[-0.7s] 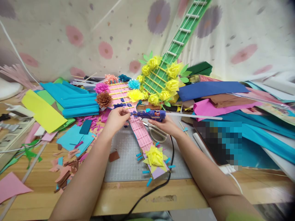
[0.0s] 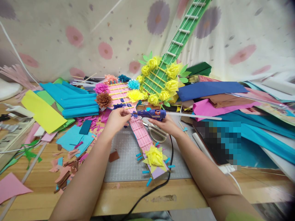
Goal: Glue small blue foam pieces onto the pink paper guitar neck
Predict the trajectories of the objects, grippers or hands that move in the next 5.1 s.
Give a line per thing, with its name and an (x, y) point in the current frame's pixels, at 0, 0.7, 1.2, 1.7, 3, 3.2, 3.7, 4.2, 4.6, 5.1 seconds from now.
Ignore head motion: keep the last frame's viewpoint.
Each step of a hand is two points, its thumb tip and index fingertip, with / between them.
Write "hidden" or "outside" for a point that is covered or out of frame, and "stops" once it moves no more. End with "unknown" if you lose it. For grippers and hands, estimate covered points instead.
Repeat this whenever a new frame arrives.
blue hot glue gun: (152, 114) (161, 112) stops
small dark blue foam petal: (132, 114) (100, 104) (103, 106) (101, 107) hidden hidden hidden hidden hidden hidden
left hand: (133, 116)/(131, 116) (99, 104)/(98, 104) (102, 106)/(95, 103) (99, 107)/(93, 104) (111, 106)/(111, 100) (111, 106)/(112, 100) (112, 97)/(113, 100) (112, 94)/(111, 98) (98, 93)/(93, 89) (131, 113)/(131, 111)
right hand: (149, 120)/(147, 117) (157, 115)/(159, 115) (147, 122)/(155, 119) (111, 108)/(109, 97) (118, 106)/(115, 100) (118, 106)/(115, 100) (118, 106)/(115, 100) (132, 107)/(131, 100) (155, 120)/(152, 121) (168, 125)/(174, 122)

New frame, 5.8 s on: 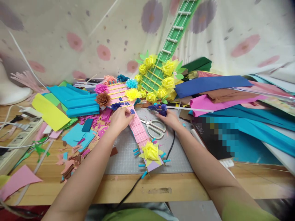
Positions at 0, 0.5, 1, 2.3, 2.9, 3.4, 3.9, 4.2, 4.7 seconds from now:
blue hot glue gun: (159, 109) (162, 105) (151, 113) (145, 118) (157, 109) (160, 110) stops
small dark blue foam petal: hidden (126, 113) (123, 124) (128, 119) (128, 118) (108, 114) (107, 109) stops
left hand: (133, 115)/(130, 116) (125, 114)/(124, 115) (122, 117)/(120, 117) (128, 120)/(125, 120) (128, 119)/(126, 119) (107, 115)/(105, 115) (111, 111)/(104, 110) stops
right hand: (156, 114)/(159, 111) (157, 110)/(159, 109) (147, 120)/(146, 116) (142, 124)/(143, 122) (152, 114)/(153, 112) (156, 114)/(159, 115) stops

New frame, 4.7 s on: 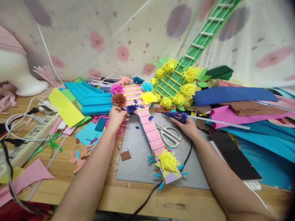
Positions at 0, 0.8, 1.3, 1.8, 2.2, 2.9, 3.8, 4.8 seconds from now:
left hand: (127, 112)/(120, 109) (122, 106)/(123, 108) (125, 111)/(122, 110) (125, 111)/(124, 111) (125, 111)/(125, 110) (125, 105)/(127, 109) (119, 104)/(126, 108) (151, 118)/(151, 116)

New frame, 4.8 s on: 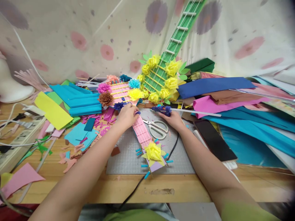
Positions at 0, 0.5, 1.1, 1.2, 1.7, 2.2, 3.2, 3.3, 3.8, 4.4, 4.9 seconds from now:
blue hot glue gun: (162, 110) (163, 109) (163, 109) (162, 110) (152, 117) (150, 117) (150, 118) (150, 117) (155, 113) (159, 109) (158, 109)
small dark blue foam petal: hidden (137, 113) (133, 110) (131, 111) (129, 114) (130, 115) (131, 116) (132, 116) (133, 116) (109, 102) (101, 98)
left hand: (138, 115)/(138, 112) (136, 113)/(137, 113) (133, 112)/(133, 112) (131, 113)/(131, 113) (129, 117)/(128, 117) (131, 117)/(130, 118) (132, 118)/(132, 119) (132, 118)/(132, 119) (133, 119)/(133, 118) (110, 103)/(107, 102) (100, 99)/(98, 99)
right hand: (159, 113)/(161, 114) (158, 114)/(161, 114) (158, 113)/(159, 112) (156, 114)/(156, 112) (148, 122)/(151, 121) (147, 123)/(148, 121) (147, 123)/(148, 121) (147, 123)/(149, 121) (150, 118)/(151, 116) (155, 112)/(159, 111) (151, 121)/(161, 122)

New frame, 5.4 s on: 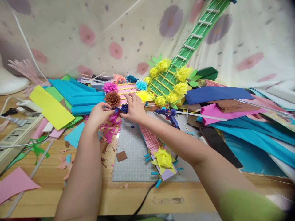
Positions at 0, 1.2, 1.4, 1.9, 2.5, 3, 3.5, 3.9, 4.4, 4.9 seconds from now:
left hand: (116, 112)/(111, 109) (124, 112)/(115, 110) (123, 112)/(114, 109) (123, 111)/(115, 109) (122, 106)/(117, 109) (120, 100)/(123, 105) (120, 99)/(122, 106) (120, 99)/(121, 106) (113, 96)/(112, 102) (131, 102)/(126, 100)
right hand: (121, 113)/(123, 95) (125, 106)/(128, 94) (125, 106)/(129, 94) (126, 106)/(128, 94) (126, 106)/(128, 94) (126, 106)/(128, 94) (125, 106)/(128, 95) (125, 106)/(128, 95) (131, 99)/(135, 91) (160, 115)/(159, 118)

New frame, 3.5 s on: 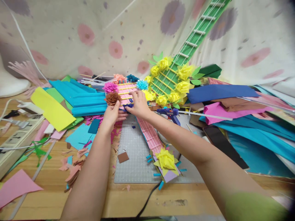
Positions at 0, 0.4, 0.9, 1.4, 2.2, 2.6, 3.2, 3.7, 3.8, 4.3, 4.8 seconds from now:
blue hot glue gun: (169, 112) (169, 112) (169, 112) (169, 112) (171, 113) (170, 113) (173, 117) (169, 118) stops
left hand: (120, 100)/(123, 106) (120, 99)/(122, 107) (114, 96)/(113, 102) (132, 102)/(127, 101) (145, 116)/(149, 113) (150, 114)/(143, 111) (146, 113)/(144, 111) (146, 113)/(145, 111) (146, 113)/(145, 111) (146, 113)/(146, 112) (152, 112)/(148, 111)
right hand: (126, 106)/(128, 95) (126, 106)/(128, 95) (132, 99)/(136, 91) (162, 115)/(161, 118) (170, 119)/(174, 117) (168, 117)/(169, 116) (167, 122)/(166, 122) (163, 124)/(161, 121) stops

